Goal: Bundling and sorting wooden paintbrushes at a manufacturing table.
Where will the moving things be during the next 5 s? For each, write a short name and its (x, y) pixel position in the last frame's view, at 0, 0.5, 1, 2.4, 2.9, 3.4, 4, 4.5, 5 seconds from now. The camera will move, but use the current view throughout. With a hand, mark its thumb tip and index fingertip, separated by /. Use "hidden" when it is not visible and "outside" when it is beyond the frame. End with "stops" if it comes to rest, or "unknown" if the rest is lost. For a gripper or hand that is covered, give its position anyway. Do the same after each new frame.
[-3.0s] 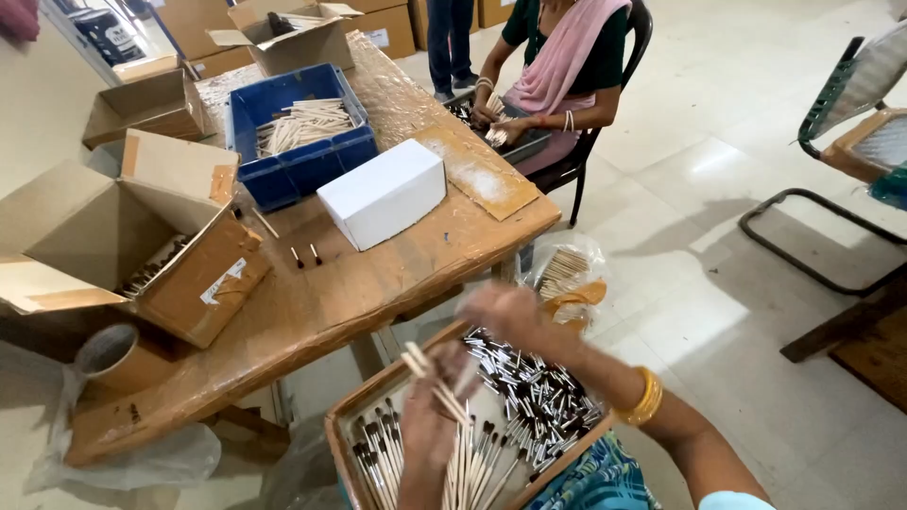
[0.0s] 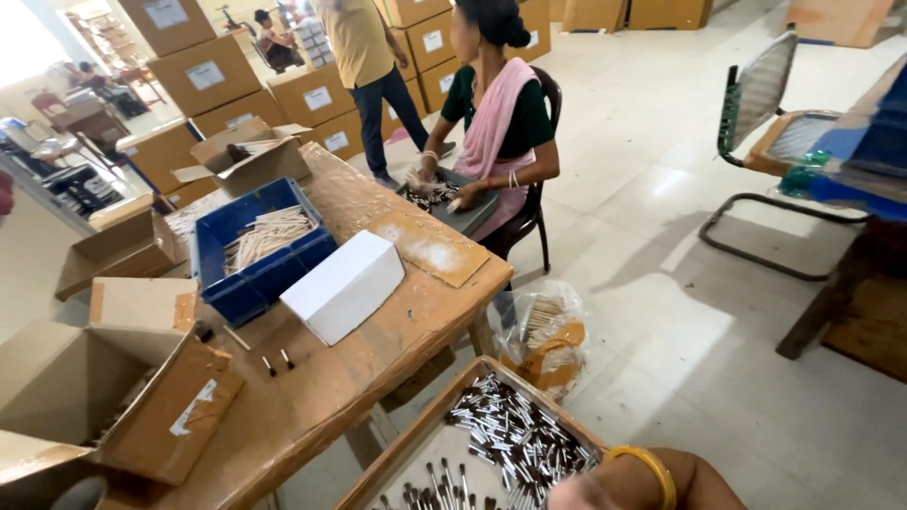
pile of assembled paintbrushes: (437, 493) (437, 493) (437, 493) (437, 493) (437, 493) (437, 493) (437, 493) outside outside
wooden-handled paintbrush: hidden hidden hidden outside (471, 507) outside hidden hidden hidden
right hand: outside/(426, 507) (459, 477)/(463, 470) outside (451, 450)/(450, 451) (463, 481)/(464, 488) (461, 432)/(453, 428) (452, 476)/(452, 481) (447, 484)/(441, 467) (503, 489)/(489, 473)

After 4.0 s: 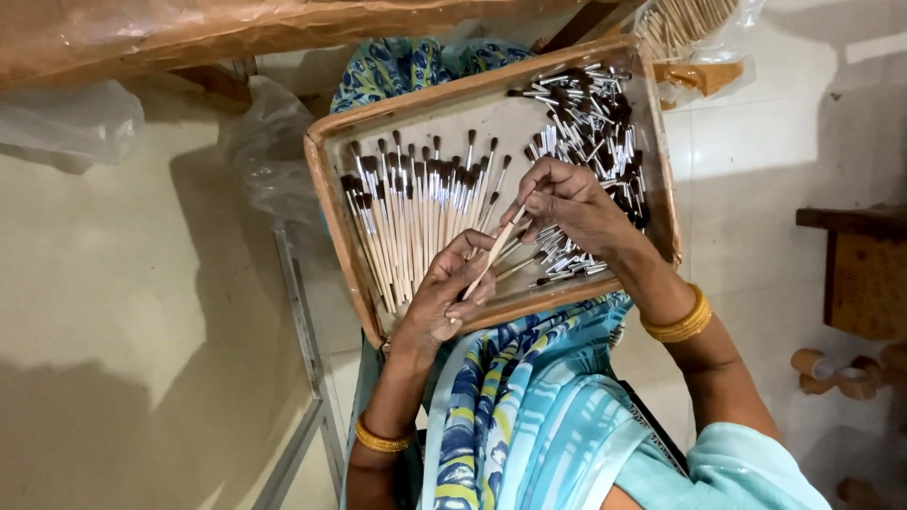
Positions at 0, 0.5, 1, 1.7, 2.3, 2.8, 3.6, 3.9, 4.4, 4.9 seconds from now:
pile of assembled paintbrushes: (419, 220) (414, 207) (399, 205) (413, 159) stops
left hand: (480, 257)/(492, 249) (470, 234)/(465, 210) (459, 232)/(458, 190) outside outside outside outside outside outside outside
right hand: (532, 195)/(526, 197) (511, 189)/(514, 163) (551, 228)/(551, 204) (598, 14)/outside outside outside outside outside outside outside

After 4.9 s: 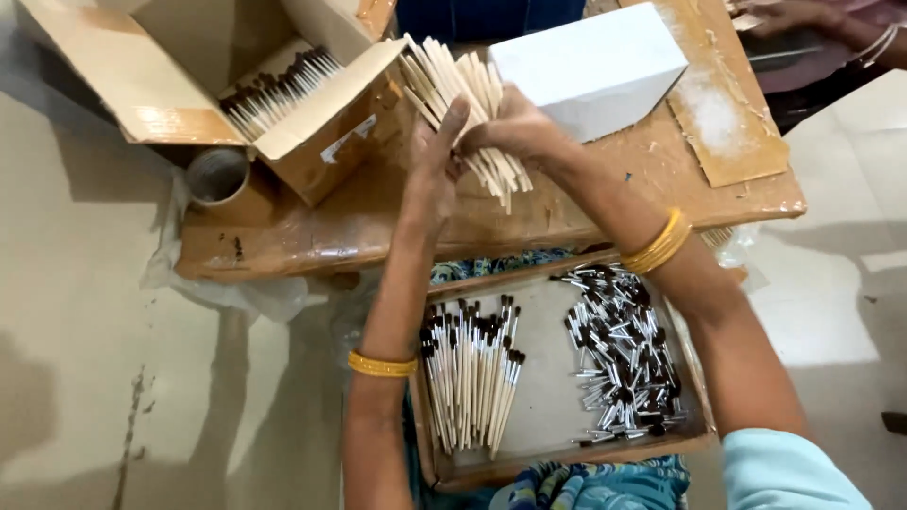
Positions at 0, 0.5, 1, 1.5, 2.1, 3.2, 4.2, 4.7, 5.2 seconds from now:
bundle of bare wooden handles: (468, 116) (460, 152) (469, 173) (505, 373) (518, 382) (526, 374) stops
left hand: (457, 116)/(449, 89) (505, 169)/(451, 129) (514, 189)/(475, 146) (532, 377)/(530, 350) (541, 387)/(541, 376) (545, 378)/(526, 363) (529, 371)/(517, 358) (538, 372)/(533, 361) (532, 371)/(524, 353)
right hand: (454, 139)/(449, 119) (446, 182)/(444, 154) (457, 208)/(455, 176) (509, 407)/(488, 382) (571, 394)/(563, 375) (572, 380)/(564, 366) (562, 391)/(553, 379) (561, 390)/(538, 381) (558, 386)/(541, 379)

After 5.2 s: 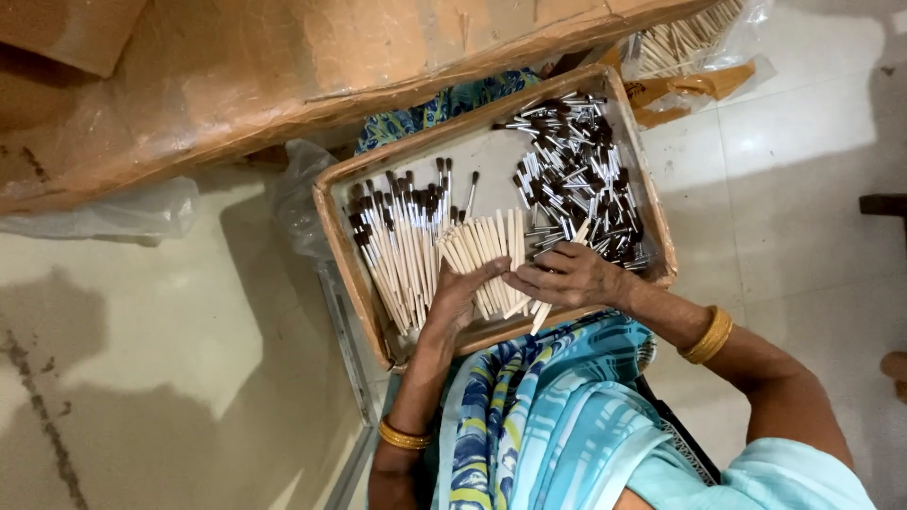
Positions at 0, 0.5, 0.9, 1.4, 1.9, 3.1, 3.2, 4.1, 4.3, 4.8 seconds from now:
bundle of bare wooden handles: (489, 264) (496, 271) (501, 277) (505, 279) (500, 283) (505, 287) stops
left hand: (500, 265)/(493, 245) (519, 275)/(504, 246) (520, 279)/(508, 251) (519, 286)/(512, 260) (506, 282)/(480, 255) (498, 276)/(463, 273) (498, 275)/(480, 270) (505, 296)/(503, 276) (504, 296)/(492, 280) (500, 292)/(511, 257)
right hand: (528, 279)/(508, 275) (530, 255)/(531, 253) (524, 252)/(517, 254) (536, 256)/(532, 254) (538, 285)/(522, 277) (544, 293)/(504, 291) (544, 304)/(506, 293) (509, 279)/(513, 256) (512, 279)/(513, 265) (545, 283)/(536, 250)

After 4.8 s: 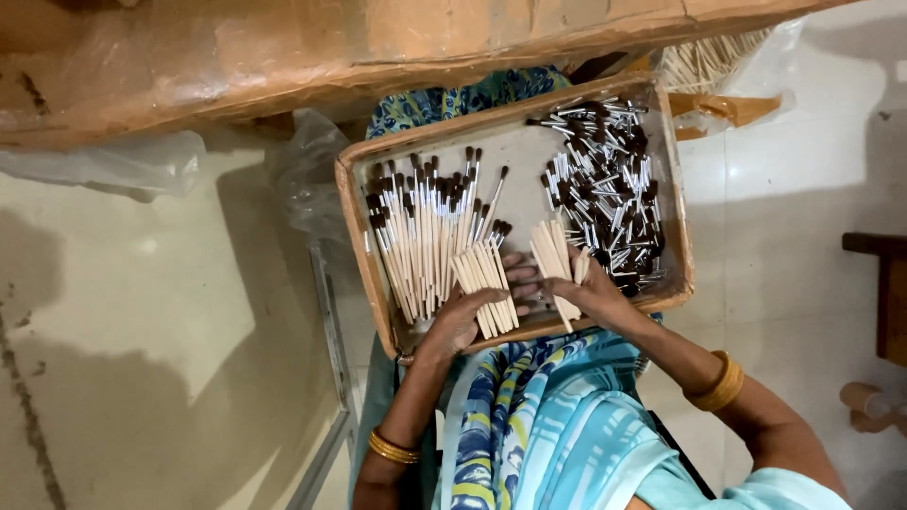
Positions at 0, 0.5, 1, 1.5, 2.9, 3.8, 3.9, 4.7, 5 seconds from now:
bundle of bare wooden handles: (513, 280) (510, 300) (518, 276) (521, 279) (525, 308) (535, 309) (535, 310) (548, 267) (526, 314)
left hand: (506, 290)/(518, 256) (501, 309)/(519, 259) (515, 292)/(515, 244) (502, 295)/(515, 252) (520, 306)/(531, 268) (507, 297)/(519, 265) (505, 287)/(524, 259) (505, 288)/(523, 255) (501, 301)/(516, 269)
right hand: (549, 285)/(542, 251) (544, 313)/(507, 297) (529, 279)/(534, 258) (553, 281)/(551, 262) (527, 306)/(529, 293) (531, 305)/(521, 299) (528, 305)/(520, 301) (539, 289)/(532, 260) (529, 298)/(503, 297)

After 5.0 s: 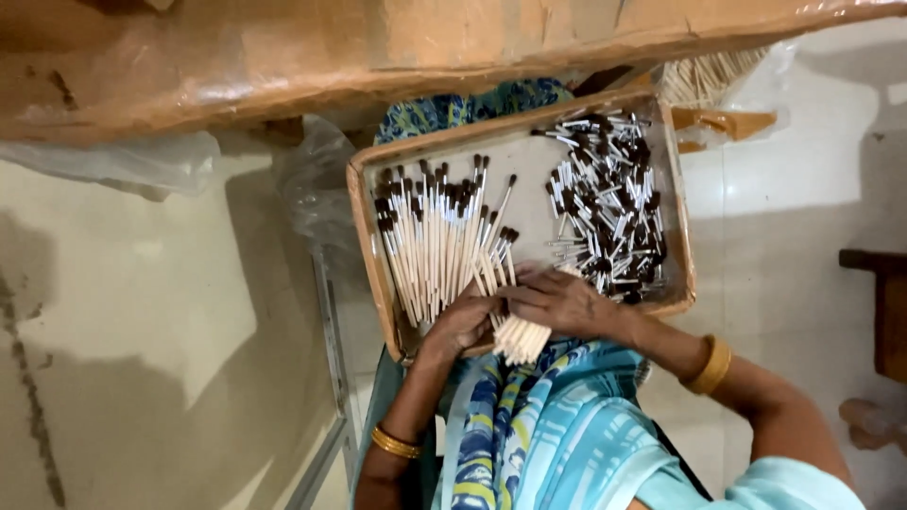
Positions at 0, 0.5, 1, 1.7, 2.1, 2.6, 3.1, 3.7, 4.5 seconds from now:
bundle of bare wooden handles: (527, 317) (522, 265) (507, 305) outside outside outside outside outside outside
left hand: (502, 304)/(517, 272) (512, 299)/(516, 262) (489, 294)/(510, 253) (568, 45)/outside (632, 17)/outside outside outside outside outside
right hand: (531, 301)/(506, 299) (508, 282)/(510, 265) (499, 291)/(488, 270) outside (550, 14)/outside (541, 82)/outside outside outside outside

